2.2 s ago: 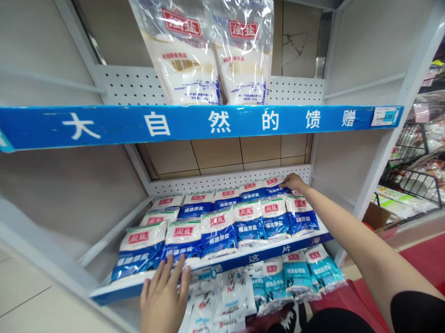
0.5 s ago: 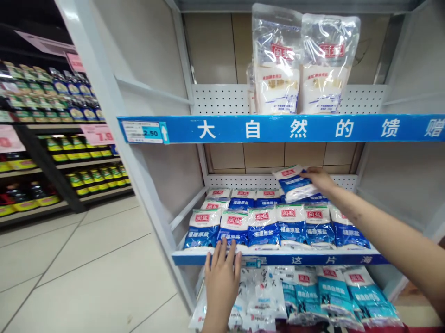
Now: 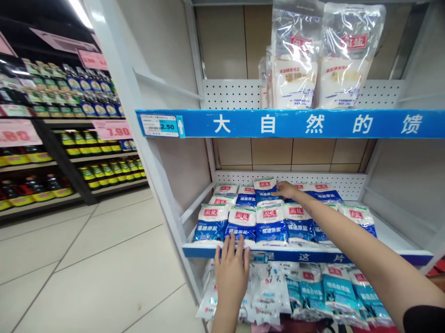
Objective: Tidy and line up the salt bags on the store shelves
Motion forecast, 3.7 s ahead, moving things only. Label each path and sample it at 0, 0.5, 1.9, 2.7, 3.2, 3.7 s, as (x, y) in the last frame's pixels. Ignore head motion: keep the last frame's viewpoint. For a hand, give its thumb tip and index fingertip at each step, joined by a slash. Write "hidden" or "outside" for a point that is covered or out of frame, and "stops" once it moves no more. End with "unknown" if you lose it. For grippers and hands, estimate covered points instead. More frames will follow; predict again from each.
white salt bag with black calligraphy: (271, 285) (271, 285) (271, 285) (276, 290) (303, 318) (297, 321)
left hand: (245, 249)/(243, 236) (245, 250)/(243, 236) (246, 249)/(243, 234) (275, 295)/(261, 283) (289, 330)/(290, 311) (294, 322)/(285, 313)
right hand: (272, 196)/(278, 192) (254, 204)/(258, 196) (272, 208)/(273, 187) (299, 316)/(292, 298) outside/(298, 316) (299, 332)/(296, 314)

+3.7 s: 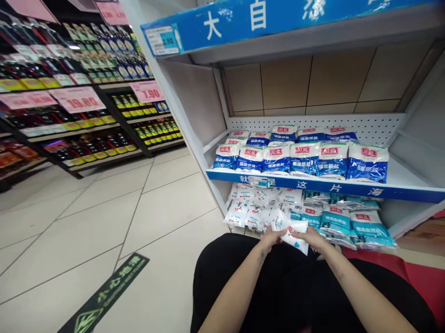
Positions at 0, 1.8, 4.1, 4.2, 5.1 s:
white salt bag with black calligraphy: (292, 231) (306, 210) (279, 215) stops
white salt bag with black calligraphy: hidden (275, 208) (246, 211) (236, 211) (237, 205)
left hand: (289, 230)/(284, 227) (274, 202)/(273, 207) (245, 211)/(243, 213) (236, 212)/(234, 213) (281, 225)/(276, 216)
right hand: (291, 235)/(292, 229) (303, 212)/(304, 211) (281, 239)/(280, 229) (281, 236)/(278, 228) (284, 207)/(280, 211)

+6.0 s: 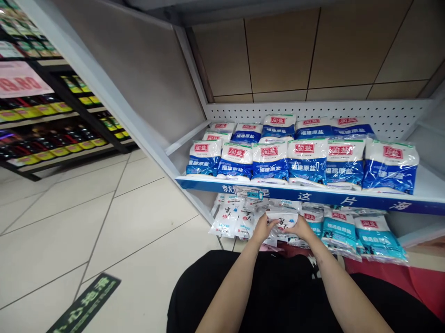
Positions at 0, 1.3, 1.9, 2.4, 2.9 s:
white salt bag with black calligraphy: (282, 220) (315, 214) (313, 217) (315, 219) (308, 219)
white salt bag with black calligraphy: (246, 220) (246, 220) (246, 220) (262, 224) (264, 227)
left hand: (280, 222)/(277, 215) (251, 194)/(250, 197) (226, 189)/(227, 186) (255, 205)/(255, 204) (265, 225)/(264, 211)
right hand: (282, 230)/(284, 217) (311, 217)/(324, 209) (310, 220)/(322, 207) (313, 220)/(323, 213) (306, 217)/(322, 208)

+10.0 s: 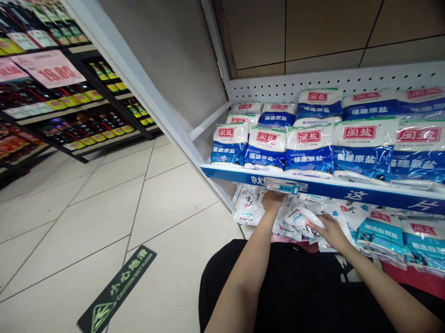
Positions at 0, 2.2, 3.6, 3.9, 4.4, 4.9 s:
white salt bag with black calligraphy: (306, 222) (315, 214) (317, 215) (316, 214) (333, 217) (330, 217)
white salt bag with black calligraphy: hidden (292, 216) (292, 216) (292, 216) (301, 217) (298, 219)
left hand: (287, 193)/(276, 191) (315, 234)/(304, 219) unknown
right hand: (311, 224)/(311, 222) (321, 214)/(317, 213) (322, 216)/(324, 213) (321, 217)/(324, 214) (341, 217)/(336, 213) (339, 217)/(335, 212)

